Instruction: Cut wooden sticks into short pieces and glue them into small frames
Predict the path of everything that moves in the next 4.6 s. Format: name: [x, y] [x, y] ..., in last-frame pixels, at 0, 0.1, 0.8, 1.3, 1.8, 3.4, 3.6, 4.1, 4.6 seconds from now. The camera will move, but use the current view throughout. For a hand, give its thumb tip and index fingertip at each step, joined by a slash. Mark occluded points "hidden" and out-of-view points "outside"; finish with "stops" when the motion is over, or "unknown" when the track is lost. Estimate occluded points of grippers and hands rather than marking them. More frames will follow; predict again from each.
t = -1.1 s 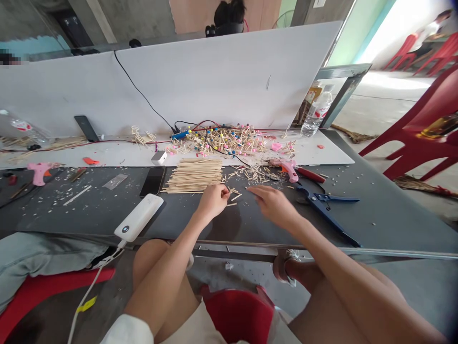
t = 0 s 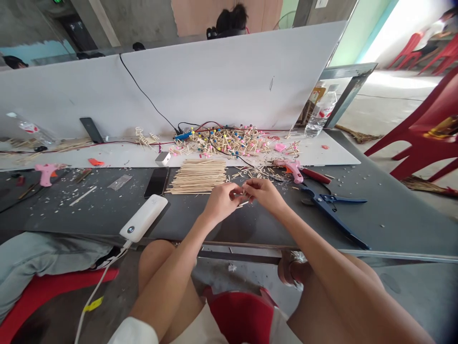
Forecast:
pink hot glue gun: [293, 168] [293, 168] [293, 168] [293, 168] [293, 168] hidden [310, 152] [290, 168] [288, 175]
short wooden stick: [240, 194] [245, 192] [247, 193] [253, 195] [253, 195] [241, 183] [240, 182] [244, 186] [246, 190]
left hand: [243, 197]/[242, 195] [242, 198]/[243, 189] [249, 201]/[246, 185] [255, 204]/[252, 187] [255, 203]/[251, 188] [244, 192]/[238, 179] [244, 191]/[238, 178] [248, 197]/[241, 181] [250, 202]/[243, 183]
right hand: [241, 187]/[243, 193] [242, 186]/[245, 193] [251, 185]/[250, 193] [251, 192]/[250, 198] [252, 192]/[252, 199] unknown

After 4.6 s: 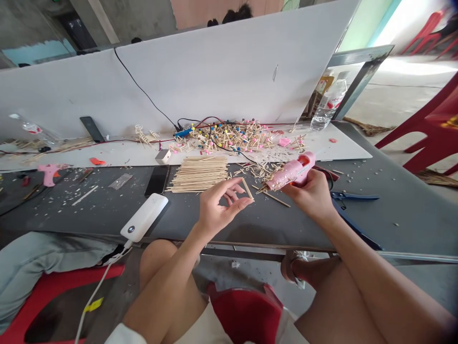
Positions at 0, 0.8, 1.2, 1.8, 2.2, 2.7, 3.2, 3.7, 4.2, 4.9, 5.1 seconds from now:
short wooden stick: [248, 189] [249, 191] [249, 192] [249, 192] [249, 193] [249, 193] [250, 194] [251, 196] stops
left hand: [252, 201]/[244, 181] [253, 205]/[245, 185] [253, 205]/[244, 185] [254, 205]/[245, 185] [254, 206]/[245, 186] [254, 207]/[246, 186] [255, 207]/[247, 187] [255, 208]/[247, 189] [256, 210]/[248, 189] stops
right hand: [281, 187]/[302, 189] [279, 188]/[298, 192] [279, 189]/[300, 192] [277, 188]/[289, 190] [280, 188]/[297, 191] [281, 188]/[301, 191] [282, 187]/[301, 190] [283, 187]/[301, 191] [283, 187]/[299, 189] stops

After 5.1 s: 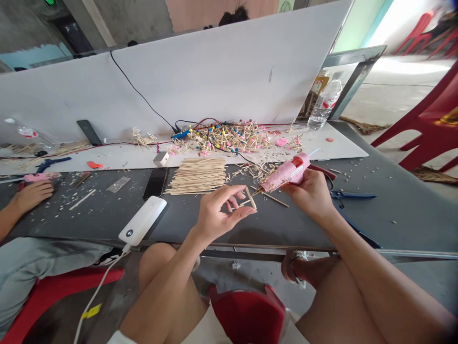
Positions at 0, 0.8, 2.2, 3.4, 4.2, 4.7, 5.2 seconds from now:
pink hot glue gun: [288, 173] [289, 172] [289, 170] [289, 170] [308, 153] [297, 158] [292, 159]
short wooden stick: [250, 199] [253, 200] [253, 201] [254, 202] [250, 197] [247, 194] [244, 192]
left hand: [256, 213]/[248, 191] [257, 213]/[248, 191] [258, 216]/[250, 192] [258, 217]/[251, 194] [253, 209]/[246, 189] [250, 207]/[243, 187] [248, 203]/[241, 185]
right hand: [281, 186]/[295, 188] [282, 185]/[296, 188] [282, 184]/[296, 188] [283, 184]/[298, 188] [287, 169]/[301, 168] [294, 170]/[295, 170] [288, 169]/[290, 170]

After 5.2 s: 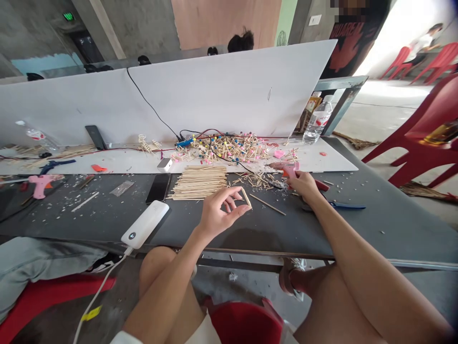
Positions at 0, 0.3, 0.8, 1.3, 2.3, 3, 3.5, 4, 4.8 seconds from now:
short wooden stick: [246, 198] [245, 195] [242, 192] [242, 192] [250, 203] stops
short wooden stick: hidden hidden [247, 209] [249, 212] [258, 201] [256, 203] stops
left hand: [249, 208]/[243, 191] [248, 206]/[241, 190] [245, 203]/[239, 187] [244, 202]/[238, 187] [254, 214]/[248, 195] [255, 217]/[250, 197] stops
right hand: [286, 180]/[287, 180] [289, 182]/[290, 179] [250, 210]/[245, 210] [252, 220]/[248, 207] [261, 212]/[253, 193] [258, 214]/[251, 196] stops

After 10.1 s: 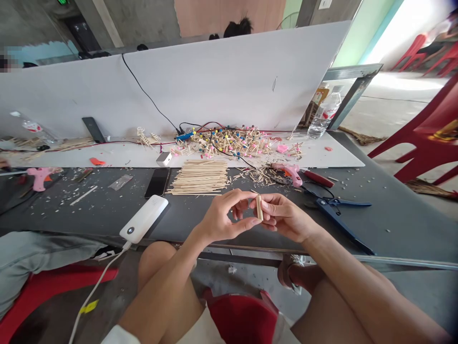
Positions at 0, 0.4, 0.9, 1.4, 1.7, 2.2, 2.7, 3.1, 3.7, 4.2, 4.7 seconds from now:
short wooden stick: [258, 207] [256, 211] [257, 210] [253, 204] [249, 198] [250, 195] [241, 183] [244, 181] [262, 204] [251, 188] [245, 189]
short wooden stick: [261, 207] [258, 211] [259, 210] [255, 204] [251, 197] [252, 194] [243, 183] [245, 181] [264, 204] [253, 187] [247, 189]
left hand: [260, 224]/[259, 198] [263, 230]/[261, 200] [264, 227]/[262, 199] [260, 217]/[256, 194] [257, 211]/[254, 189] [256, 207]/[253, 185] [247, 196]/[243, 176] [248, 194]/[246, 173] [268, 221]/[267, 191] [258, 201]/[249, 179] [252, 199]/[245, 179]
right hand: [260, 204]/[254, 212] [257, 203]/[258, 215] [255, 199]/[254, 211] [254, 198]/[250, 211] [252, 202]/[249, 211] [255, 197]/[253, 208] [243, 189]/[243, 194] [245, 186]/[245, 192] [265, 193]/[255, 201] [261, 191]/[258, 203] [252, 197]/[251, 201]

